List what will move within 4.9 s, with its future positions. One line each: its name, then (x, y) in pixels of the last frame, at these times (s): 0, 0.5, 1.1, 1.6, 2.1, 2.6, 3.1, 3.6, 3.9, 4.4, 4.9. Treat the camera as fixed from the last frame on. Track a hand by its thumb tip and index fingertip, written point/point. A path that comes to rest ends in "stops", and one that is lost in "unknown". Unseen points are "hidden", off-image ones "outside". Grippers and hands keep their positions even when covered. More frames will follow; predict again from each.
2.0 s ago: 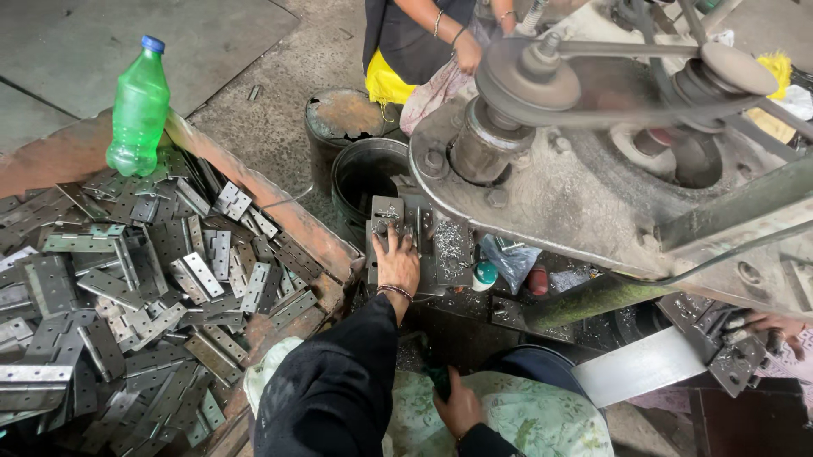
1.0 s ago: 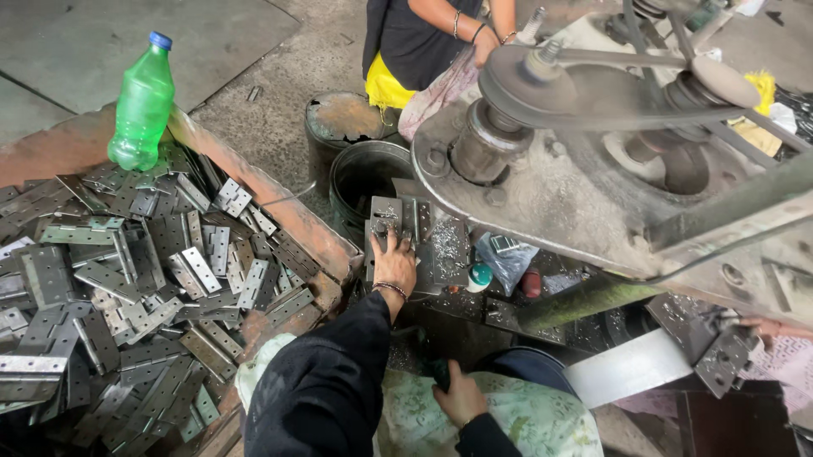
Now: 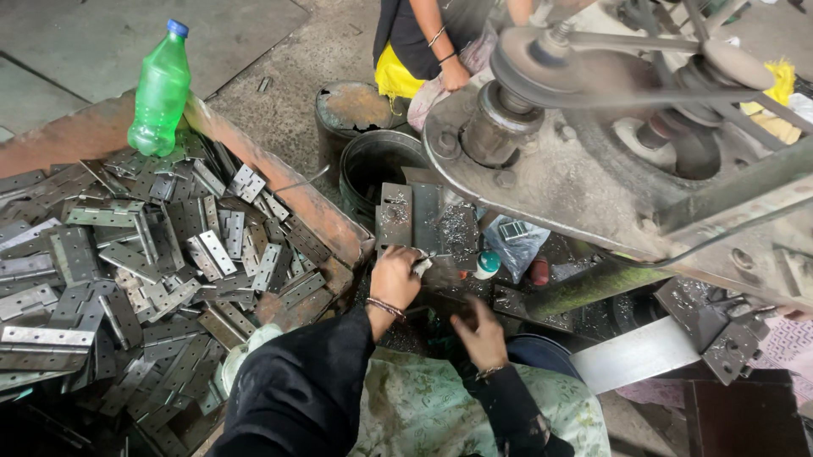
steel butt hinge: (422, 264) (424, 257) (418, 246) (420, 238) (418, 230) (418, 222) (417, 212) (411, 203) stops
steel butt hinge: hidden hidden hidden hidden hidden hidden hidden hidden hidden (202, 316) (221, 302)
drill press lever with green grip: (441, 335) (441, 341) (442, 349) (435, 363) (432, 363) (431, 368) (434, 364) (443, 335) (445, 326) (440, 330) (436, 339)
left hand: (416, 270)/(422, 255) (403, 257)/(399, 234) (413, 272)/(408, 264) (414, 269)/(409, 255) (415, 261)/(408, 249) (415, 250)/(409, 242) (415, 251)/(411, 236) (377, 240)/(372, 226) (259, 291)/(241, 282) (231, 332)/(194, 316) (210, 313)/(176, 295)
right hand: (455, 320)/(469, 298) (436, 292)/(435, 269) (436, 361)/(449, 327) (433, 373)/(449, 338) (426, 378)/(444, 347) (426, 378)/(445, 348) (429, 371)/(447, 341) (439, 356)/(455, 332) (441, 346)/(453, 321) (439, 352)/(452, 327) (434, 355)/(446, 329)

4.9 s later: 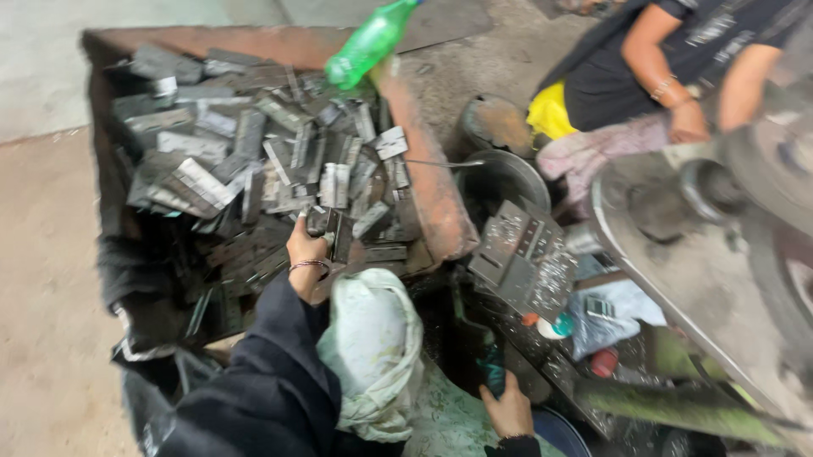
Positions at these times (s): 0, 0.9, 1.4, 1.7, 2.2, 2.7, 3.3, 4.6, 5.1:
steel butt hinge: (333, 234) (514, 281) (515, 272) (523, 271) (520, 263) (528, 253) (534, 243) (518, 284) (540, 298)
drill press lever with green grip: (493, 374) (506, 383) (486, 384) (481, 391) (477, 388) (474, 391) (480, 385) (511, 367) (516, 367)
left hand: (321, 237)/(305, 208) (509, 309)/(514, 290) (515, 295)/(514, 281) (513, 302)/(506, 286) (511, 287)/(512, 273) (516, 276)/(511, 267) (517, 270)/(515, 259) (506, 287)/(513, 281) (502, 261)/(512, 246)
right hand: (483, 388)/(505, 371) (481, 390)/(507, 372) (467, 396)/(493, 379) (467, 401)/(495, 381) (458, 398)/(486, 381) (460, 400)/(489, 386) (463, 397)/(492, 382) (501, 368)/(523, 356) (542, 317)/(554, 306)

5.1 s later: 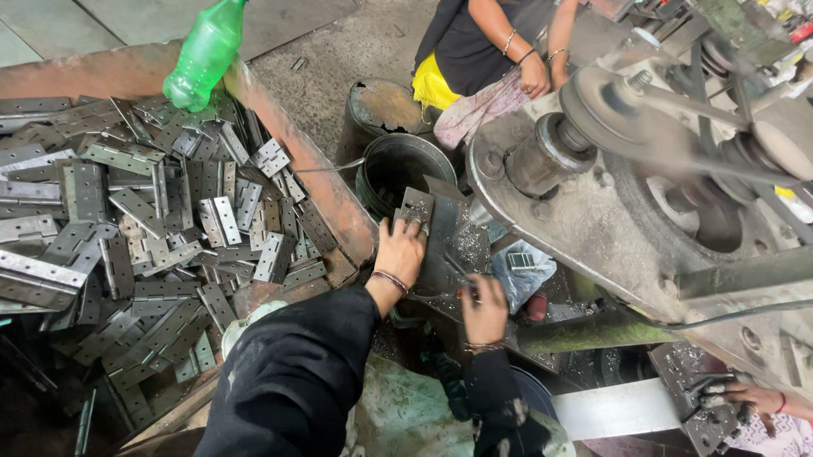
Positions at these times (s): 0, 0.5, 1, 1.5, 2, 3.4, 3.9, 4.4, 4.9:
steel butt hinge: (460, 273) (439, 261) (436, 251) (440, 243) (439, 230) (439, 215) stops
steel butt hinge: hidden hidden hidden hidden hidden hidden (209, 296) (198, 295) (369, 235)
drill press lever with green grip: (447, 369) (447, 369) (429, 376) (428, 378) (424, 382) (426, 361) (419, 355) (424, 360) (443, 372)
left hand: (414, 251)/(419, 234) (428, 288)/(427, 277) (432, 279)/(429, 265) (436, 266)/(429, 260) (436, 257)/(428, 246) (264, 271)/(250, 258) (229, 313)/(209, 292) (206, 306)/(174, 292) (361, 243)/(362, 216)
right hand: (466, 292)/(473, 278) (443, 337)/(454, 312) (421, 395)/(442, 366) (420, 390)/(441, 364) (418, 393)/(441, 366) (437, 369)/(452, 346) (439, 369)/(455, 345) (437, 374)/(452, 352) (431, 380)/(452, 354)

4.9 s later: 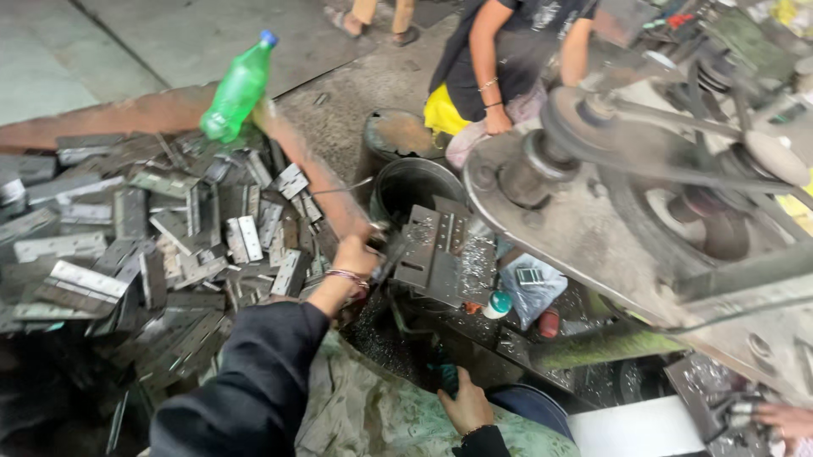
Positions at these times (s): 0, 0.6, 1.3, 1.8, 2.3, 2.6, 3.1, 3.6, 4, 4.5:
steel butt hinge: (381, 246) (444, 268) (445, 270) (443, 266) (443, 264) (444, 259) (449, 256) (450, 240) stops
drill press lever with green grip: (448, 378) (449, 373) (447, 375) (435, 388) (441, 381) (435, 383) (433, 391) (436, 388) (450, 378) (438, 390)
left hand: (373, 254)/(375, 228) (430, 275)/(435, 266) (446, 291)/(435, 276) (440, 287)/(436, 277) (439, 296)/(438, 288) (438, 291)/(437, 284) (442, 284)/(439, 278) (444, 269)/(443, 261) (449, 274)/(445, 255) (442, 269)/(446, 249)
right hand: (439, 392)/(461, 368) (441, 385)/(462, 360) (436, 386)/(460, 363) (428, 395)/(451, 373) (434, 393)/(455, 370) (427, 399)/(450, 377) (424, 399)/(448, 378) (430, 398)/(453, 374) (439, 395)/(462, 370) (430, 396)/(454, 374)

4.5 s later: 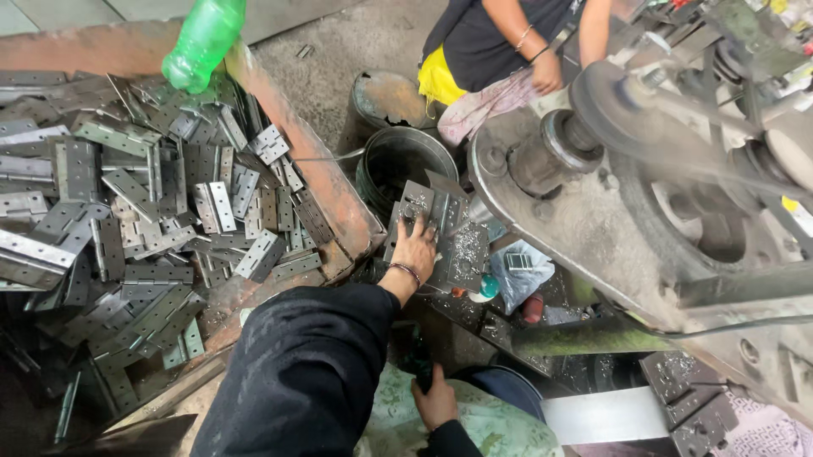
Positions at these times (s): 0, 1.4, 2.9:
steel butt hinge: (441, 217) (465, 272) (435, 238)
drill press lever with green grip: (422, 373) (438, 366) (420, 377)
left hand: (431, 252)/(435, 230) (433, 268)/(438, 251) (433, 261)/(426, 253)
right hand: (413, 378)/(437, 355) (476, 299)/(489, 288) (412, 385)/(435, 359)

